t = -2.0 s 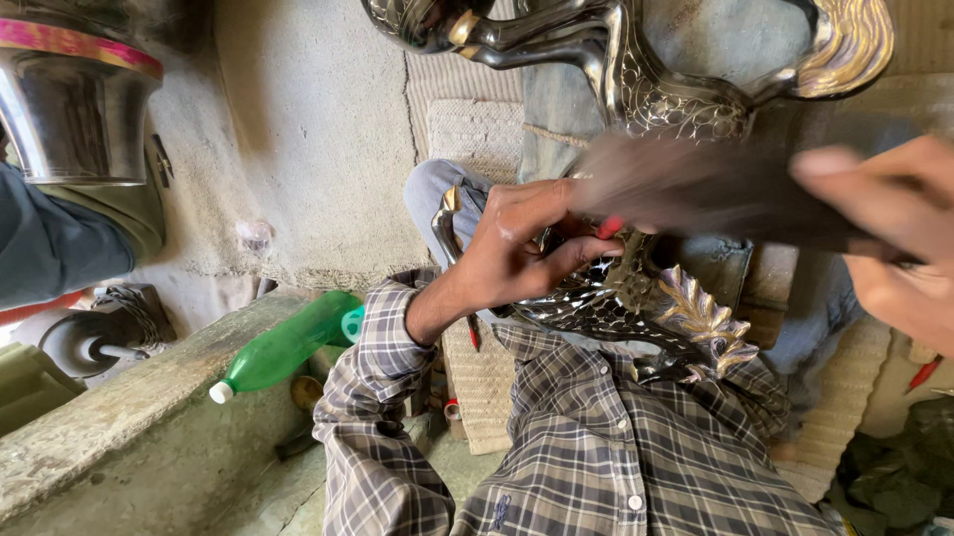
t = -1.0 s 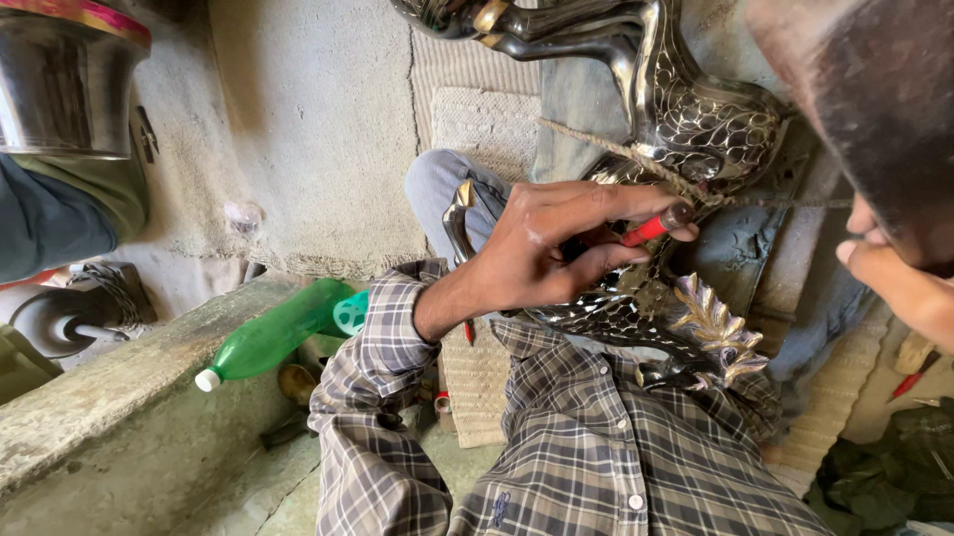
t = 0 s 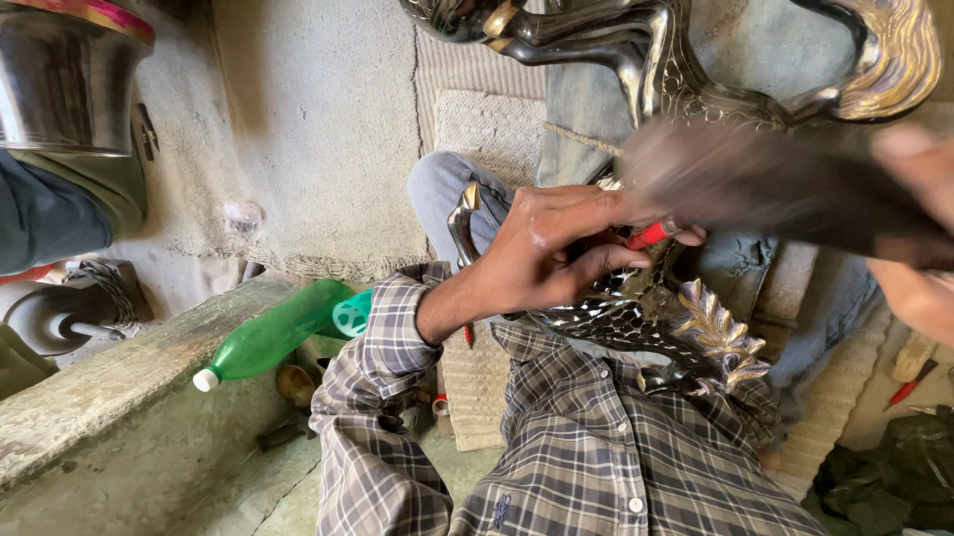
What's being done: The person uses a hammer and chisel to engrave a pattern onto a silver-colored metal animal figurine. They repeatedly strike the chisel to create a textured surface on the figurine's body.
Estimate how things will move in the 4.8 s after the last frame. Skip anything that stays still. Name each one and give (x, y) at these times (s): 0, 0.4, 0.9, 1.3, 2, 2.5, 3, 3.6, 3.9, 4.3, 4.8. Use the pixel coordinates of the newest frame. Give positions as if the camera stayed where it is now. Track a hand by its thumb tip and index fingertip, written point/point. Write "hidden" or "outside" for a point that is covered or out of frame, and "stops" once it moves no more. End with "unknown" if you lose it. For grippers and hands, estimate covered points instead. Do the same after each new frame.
dark wooden mallet: (783, 186) (783, 192) (879, 110) (812, 186) (911, 301) (919, 308) (807, 152) (765, 207) (834, 156) (918, 145) (774, 212)
red-handled chisel: (647, 235) (647, 233) (652, 234) (614, 201) (690, 236) (690, 234) (692, 232) (677, 239) (695, 227) (698, 228) (682, 211)
engraved metal horse figurine: (671, 246) (671, 246) (671, 246) (671, 246) (689, 228) (706, 209) (710, 183) stops
left hand: (636, 257)/(670, 204) (635, 257)/(666, 204) (634, 266)/(664, 212) (615, 236)/(631, 186) (667, 263)/(711, 211) (662, 264)/(713, 209) (666, 263)/(715, 211) (664, 259)/(709, 217) (665, 257)/(710, 216) (665, 256)/(713, 219) (658, 250)/(706, 221)
right hand: (844, 253)/(863, 250) (848, 247)/(856, 216) (856, 243)/(872, 182) (846, 254)/(851, 225) (838, 305)/(852, 316) (878, 275)/(896, 268) (816, 256)/(807, 257) (847, 243)/(848, 199) (847, 244)/(873, 169) (849, 245)/(868, 181) (861, 239)/(851, 197)

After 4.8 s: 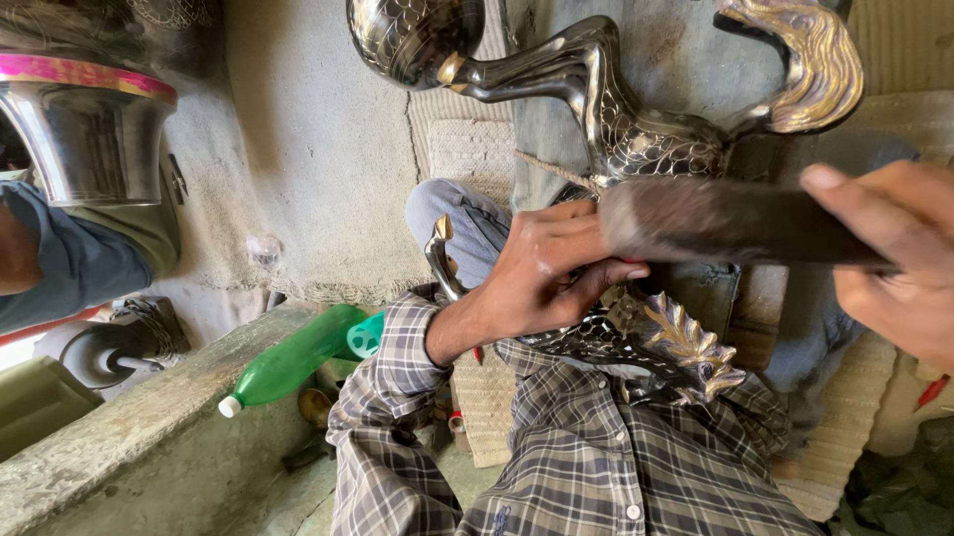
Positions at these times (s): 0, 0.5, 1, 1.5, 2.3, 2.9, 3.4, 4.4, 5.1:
dark wooden mallet: (745, 222) (791, 181) (924, 237) (764, 174) (701, 143) (676, 187) (701, 155) (718, 170) (769, 117)
red-handled chisel: (635, 232) (620, 217) (633, 238) (574, 222) (599, 233) (599, 237) (607, 229) (612, 234) (623, 230)
left hand: (623, 269)/(658, 241) (622, 248)/(641, 200) (619, 267)/(640, 220) (593, 255)/(587, 198) (594, 259)/(604, 216) (602, 258)/(614, 220) (605, 258)/(618, 207) (608, 259)/(622, 210) (614, 259)/(629, 215)
right hand: (835, 244)/(817, 203) (825, 250)/(856, 179) (843, 242)/(869, 213) (837, 215)/(845, 132) (778, 206)/(752, 145) (807, 198)/(755, 154) (803, 198)/(784, 157) (797, 199)/(810, 187) (828, 219)/(850, 212)

